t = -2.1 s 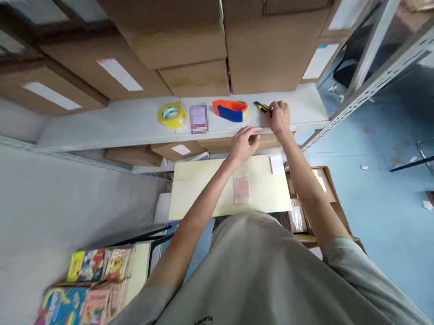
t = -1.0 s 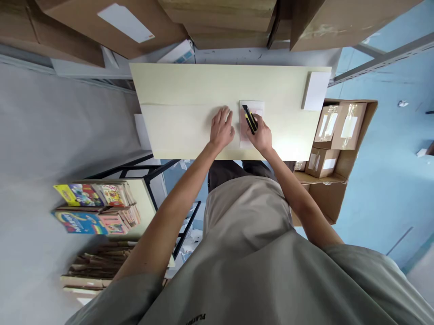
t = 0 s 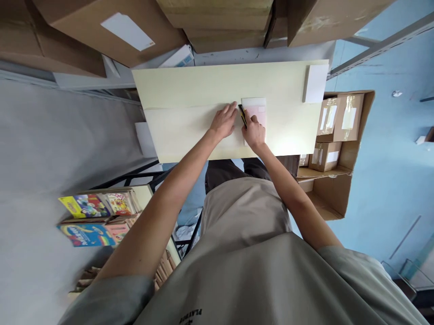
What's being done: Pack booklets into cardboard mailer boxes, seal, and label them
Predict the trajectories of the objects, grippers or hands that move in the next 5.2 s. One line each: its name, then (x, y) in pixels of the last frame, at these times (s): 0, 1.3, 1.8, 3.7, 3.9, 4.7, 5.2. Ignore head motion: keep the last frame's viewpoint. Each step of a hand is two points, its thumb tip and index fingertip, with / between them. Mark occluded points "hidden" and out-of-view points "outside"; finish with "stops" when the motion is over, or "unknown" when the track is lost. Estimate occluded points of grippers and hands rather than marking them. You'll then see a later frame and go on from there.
yellow and black utility knife: (243, 116) (250, 157) (314, 97) outside stops
pink booklet in white foam wrap: (256, 117) (256, 117) (256, 117) (272, 125) (268, 124) (226, 112) (158, 115)
left hand: (244, 126)/(242, 110) (247, 126)/(242, 110) (251, 104)/(258, 99) (241, 135)/(241, 118) (240, 138)/(240, 119) (213, 109)/(215, 120) (170, 105)/(172, 131)
right hand: (246, 125)/(245, 110) (254, 163)/(248, 151) (302, 112)/(310, 94) (267, 127)/(272, 128) unknown

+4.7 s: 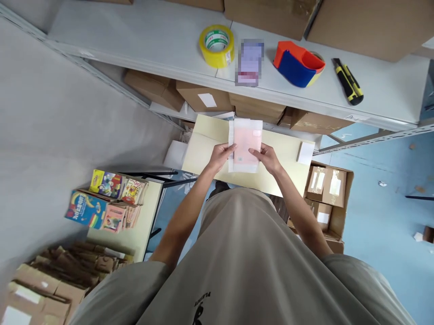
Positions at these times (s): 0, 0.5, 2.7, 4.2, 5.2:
pink booklet in white foam wrap: (246, 144) (223, 138) (202, 133) stops
cardboard mailer box with white labels: (34, 307) (34, 307) (34, 307) (34, 307) outside
left hand: (239, 143)/(237, 150) (218, 136)/(211, 149) (196, 145)/(201, 136) (74, 294)/(66, 294) (96, 311)/(75, 311)
right hand: (249, 149)/(248, 147) (226, 141)/(234, 137) (207, 150)/(208, 148) (117, 258)/(125, 249) (60, 324)/(83, 306)

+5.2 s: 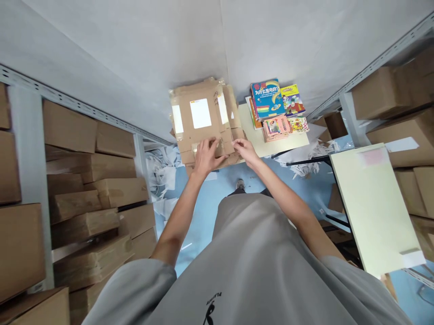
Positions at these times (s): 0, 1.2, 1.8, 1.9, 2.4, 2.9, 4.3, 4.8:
cardboard mailer box with white labels: (200, 117) (360, 154) (420, 202) (422, 204) (411, 198) (418, 202) (406, 202) (397, 206)
left hand: (226, 156)/(221, 140) (334, 151)/(324, 147) (390, 177)/(384, 172) (392, 177)/(389, 173) (387, 174)/(378, 175) (402, 185)/(385, 179) (386, 183)/(387, 183) (385, 188)/(388, 189)
right hand: (227, 139)/(232, 145) (366, 173)/(367, 166) (414, 221)/(407, 220) (415, 221)/(409, 219) (413, 214)/(396, 207) (424, 216)/(405, 208) (416, 218)/(403, 217) (407, 222)/(393, 222)

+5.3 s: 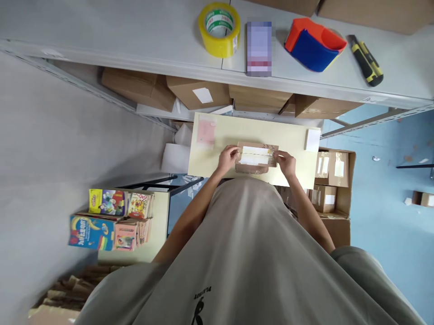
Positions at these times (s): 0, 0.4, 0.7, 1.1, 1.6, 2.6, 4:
orange and blue tape dispenser: (315, 45) (315, 45) (315, 45) (308, 51) (308, 47) (244, 148) (255, 154)
cardboard mailer box with white labels: (256, 158) (248, 156) (247, 159) (246, 159) (246, 159) (246, 159) (239, 154)
left hand: (237, 153)/(240, 150) (230, 151)/(231, 149) (230, 153)/(235, 151) (271, 102)/(280, 95) (278, 98)/(285, 88) (239, 155)/(236, 143) (225, 149)/(224, 153)
right hand: (275, 155)/(273, 154) (267, 152)/(264, 153) (265, 155)/(264, 154) (301, 74)/(311, 53) (300, 60)/(307, 58) (242, 159)/(249, 152) (244, 159)/(266, 161)

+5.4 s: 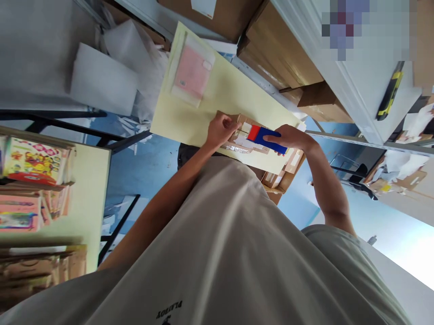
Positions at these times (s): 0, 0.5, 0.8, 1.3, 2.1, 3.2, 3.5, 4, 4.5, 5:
orange and blue tape dispenser: (267, 139) (282, 148) (305, 157) (279, 152) (326, 125) (370, 64) stops
cardboard mailer box with white labels: (239, 135) (247, 138) (252, 139) (251, 140) (271, 156) (255, 145) (255, 144) (261, 142) (244, 131) (250, 128)
left hand: (237, 123)/(230, 123) (237, 127)/(232, 127) (239, 126)/(231, 128) (237, 125)/(229, 127) (300, 121)/(307, 113) (238, 137)/(235, 132) (239, 132)/(232, 136) (233, 127)/(229, 133) (213, 139)/(217, 134) (212, 113)/(214, 104)
right hand: (258, 138)/(274, 148) (275, 149)/(285, 156) (298, 148)/(312, 162) (271, 151)/(280, 152) (318, 131)/(324, 130) (257, 142)/(265, 139) (263, 139)/(261, 145) (276, 145)/(266, 141) (255, 147)/(250, 144) (271, 134)/(263, 127)

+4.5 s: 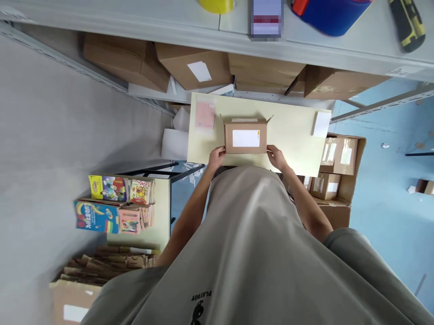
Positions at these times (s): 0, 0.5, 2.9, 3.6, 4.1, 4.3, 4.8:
pink booklet in white foam wrap: (205, 115) (205, 115) (205, 113) (206, 112) (194, 105) (187, 102) (230, 102)
cardboard mailer box with white labels: (245, 136) (243, 130) (247, 130) (248, 131) (248, 130) (248, 126) (248, 126)
left hand: (226, 153)/(229, 148) (216, 132)/(218, 125) (216, 124)/(206, 116) (215, 125)/(207, 117) unknown
right hand: (266, 149)/(262, 148) (269, 129)/(268, 127) (254, 125)/(250, 128) (251, 132)/(248, 135) (254, 130)/(250, 132) (238, 119)/(234, 115) (247, 105)/(247, 100)

